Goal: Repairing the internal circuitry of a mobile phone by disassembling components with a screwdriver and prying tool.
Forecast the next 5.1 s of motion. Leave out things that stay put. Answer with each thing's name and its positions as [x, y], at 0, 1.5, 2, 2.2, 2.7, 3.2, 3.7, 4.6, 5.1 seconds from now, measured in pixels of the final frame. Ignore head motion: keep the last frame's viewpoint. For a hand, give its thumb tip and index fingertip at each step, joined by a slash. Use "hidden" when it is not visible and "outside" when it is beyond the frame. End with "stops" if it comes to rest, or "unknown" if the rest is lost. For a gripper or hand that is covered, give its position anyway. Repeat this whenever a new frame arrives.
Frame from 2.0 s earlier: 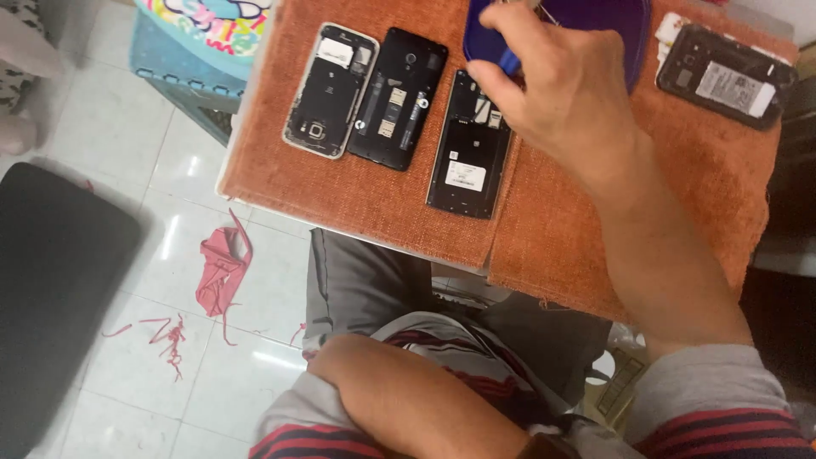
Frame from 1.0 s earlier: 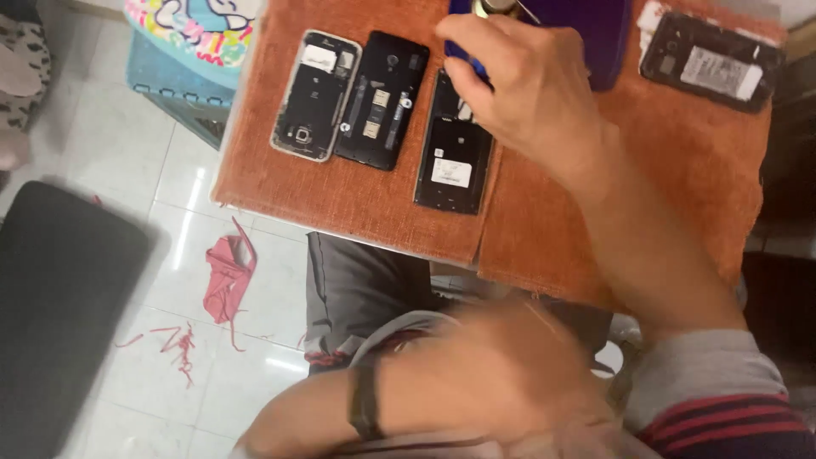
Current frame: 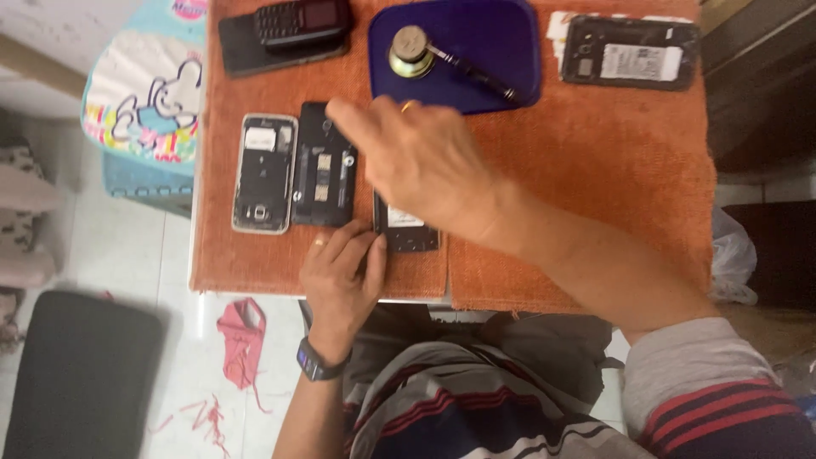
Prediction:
blue-handled screwdriver: hidden [386, 116] [383, 127] [390, 127] [392, 129] [392, 119] [379, 138] [380, 114] [378, 131]
right hand: [373, 122]/[340, 113] [373, 127]/[352, 89] [381, 127]/[342, 95] [363, 135]/[354, 102] [385, 134]/[356, 83] [375, 126]/[374, 104] [377, 140]/[319, 94] [373, 114]/[340, 82] [367, 132]/[319, 73]

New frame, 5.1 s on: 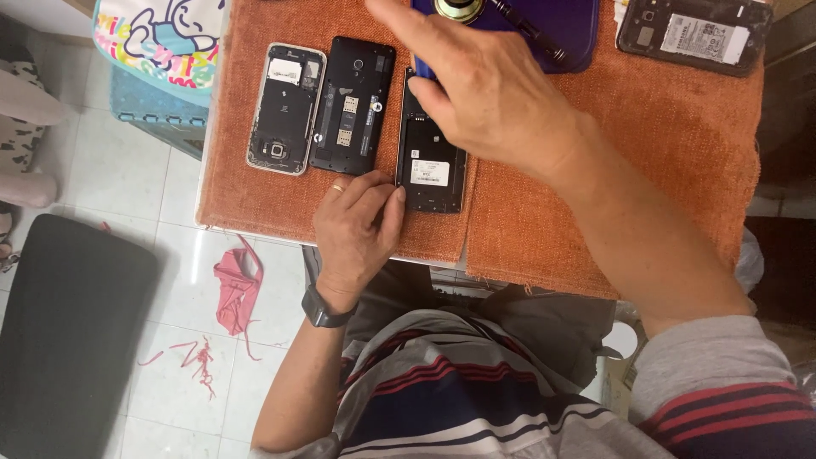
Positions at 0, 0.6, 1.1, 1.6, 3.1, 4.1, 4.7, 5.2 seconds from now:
right hand: [410, 71]/outside [407, 65]/outside [414, 66]/[391, 9] [405, 70]/[415, 46] [402, 75]/outside [410, 67]/[382, 1] [424, 68]/[392, 13] [430, 67]/[377, 6]

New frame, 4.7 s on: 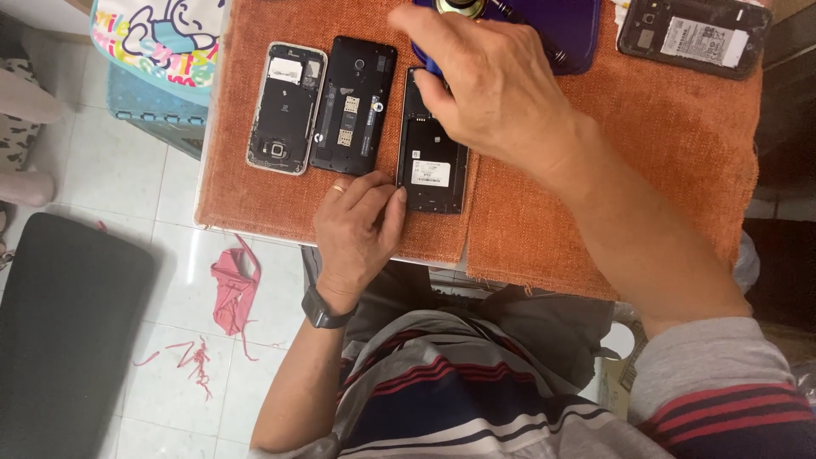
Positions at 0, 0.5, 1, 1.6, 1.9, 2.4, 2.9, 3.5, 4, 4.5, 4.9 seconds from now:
blue-handled screwdriver: [433, 66] [426, 77] [429, 76] [424, 85] [430, 80] [427, 80] [429, 83] [428, 77] [432, 78] [437, 78] [440, 79]
right hand: [426, 69]/[395, 15] [432, 69]/[380, 8] [418, 71]/outside [423, 77]/[379, 34] [421, 76]/[393, 35] [417, 74]/[388, 21] [429, 76]/[386, 26] [405, 73]/[390, 16] [419, 85]/[372, 37] [419, 86]/[376, 25] [416, 75]/[398, 22]

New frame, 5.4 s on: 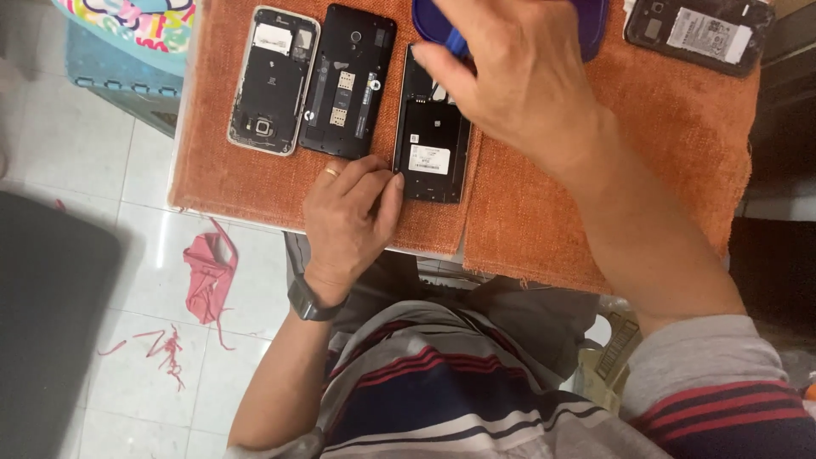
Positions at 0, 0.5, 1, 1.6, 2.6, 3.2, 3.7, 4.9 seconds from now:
blue-handled screwdriver: [455, 42] [447, 47] [448, 49] [448, 53] [454, 48] [450, 58] hidden [444, 57]
right hand: [423, 34]/[449, 9] [430, 48]/[439, 22] [414, 46]/outside [412, 47]/outside [418, 37]/[439, 27] [414, 57]/[405, 3] [421, 61]/outside [440, 59]/[403, 13]

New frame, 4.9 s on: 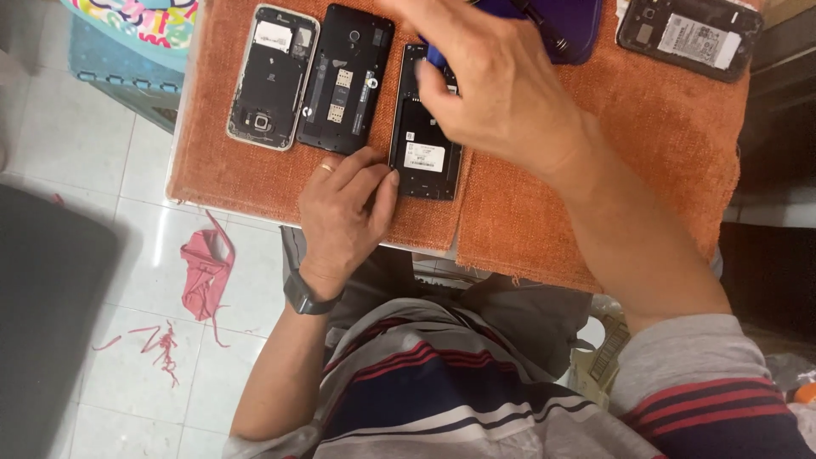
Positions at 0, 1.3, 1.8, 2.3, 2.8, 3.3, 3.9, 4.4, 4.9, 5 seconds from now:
blue-handled screwdriver: [436, 55] [441, 54] [441, 52] [434, 54] [453, 42] [441, 39] [444, 48] [440, 61] [443, 50] [443, 48]
right hand: [432, 57]/[396, 11] [420, 50]/[428, 20] [435, 49]/[425, 38] [432, 56]/[411, 31] [433, 38]/[426, 6] [431, 48]/outside [429, 48]/[413, 11] [412, 54]/outside [403, 51]/outside [426, 47]/outside

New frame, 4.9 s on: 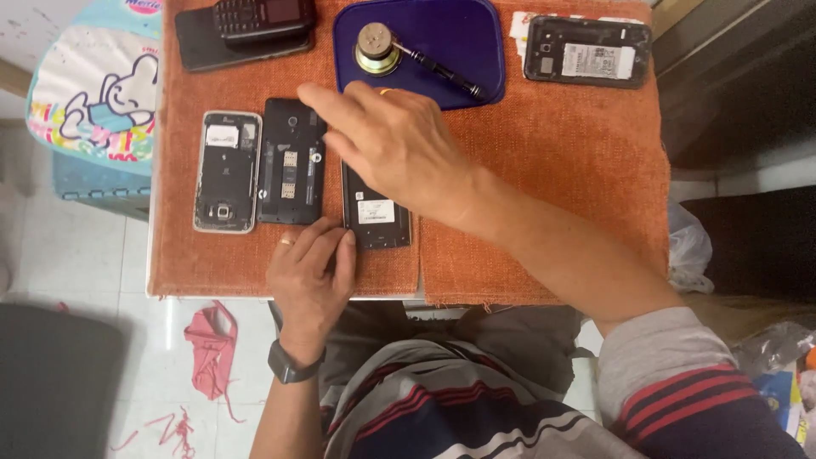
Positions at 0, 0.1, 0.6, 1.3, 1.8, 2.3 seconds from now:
right hand: [327, 131]/[302, 92] [346, 123]/[295, 90] [351, 120]/[347, 108] [355, 126]/[347, 118] [343, 122]/[351, 121] [337, 122]/[339, 105]

